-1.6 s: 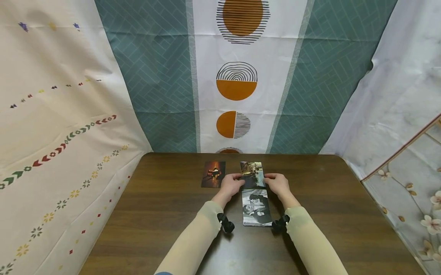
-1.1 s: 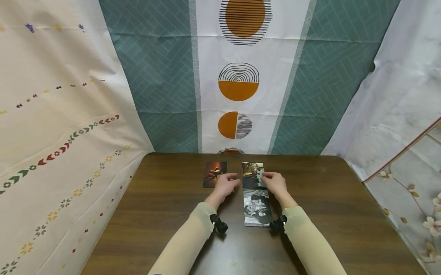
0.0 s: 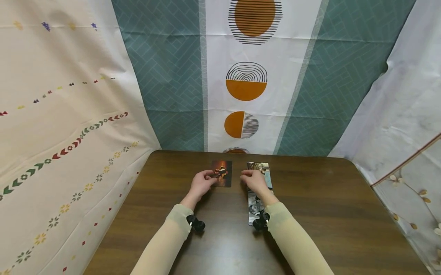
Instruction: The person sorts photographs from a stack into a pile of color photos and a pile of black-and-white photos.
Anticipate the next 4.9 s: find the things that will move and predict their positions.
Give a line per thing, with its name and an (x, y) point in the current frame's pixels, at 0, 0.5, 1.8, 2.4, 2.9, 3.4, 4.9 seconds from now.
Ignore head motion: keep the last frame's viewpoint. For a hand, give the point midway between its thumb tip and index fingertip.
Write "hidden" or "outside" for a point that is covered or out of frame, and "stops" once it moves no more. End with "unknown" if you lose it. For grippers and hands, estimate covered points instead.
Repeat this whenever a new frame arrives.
dark red and orange color photo: (221, 173) (221, 174) (221, 173) (221, 171) (222, 173) (220, 172) (249, 171)
left hand: (213, 176) (209, 178) (210, 178) (210, 176) (211, 177) (209, 176) (237, 170)
right hand: (240, 175) (229, 178) (227, 180) (229, 177) (230, 177) (228, 176) (258, 170)

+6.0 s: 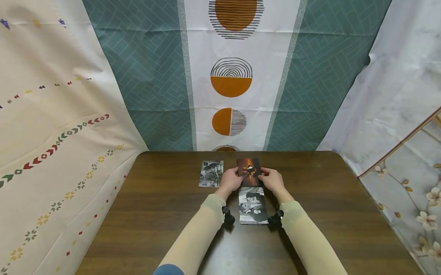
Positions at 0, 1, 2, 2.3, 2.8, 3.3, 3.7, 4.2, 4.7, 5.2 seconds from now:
left hand: (239, 171) (239, 171) (237, 169) (227, 167) (205, 171) (199, 176) (199, 177) (199, 176) (199, 176) (207, 179)
right hand: (259, 173) (260, 172) (258, 168) (246, 168) (226, 174) (220, 175) (219, 177) (218, 177) (217, 177) (227, 176)

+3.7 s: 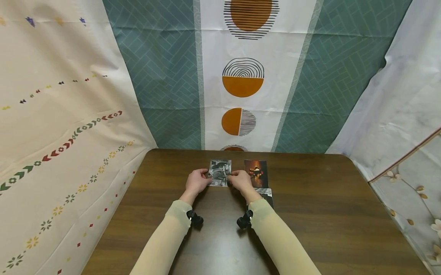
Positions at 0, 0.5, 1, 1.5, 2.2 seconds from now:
black-and-white photo: (220, 173) (219, 172) (217, 172) (227, 176) (258, 198)
left hand: (207, 175) (207, 175) (207, 175) (216, 178) (245, 199)
right hand: (227, 176) (226, 177) (225, 176) (236, 176) (267, 195)

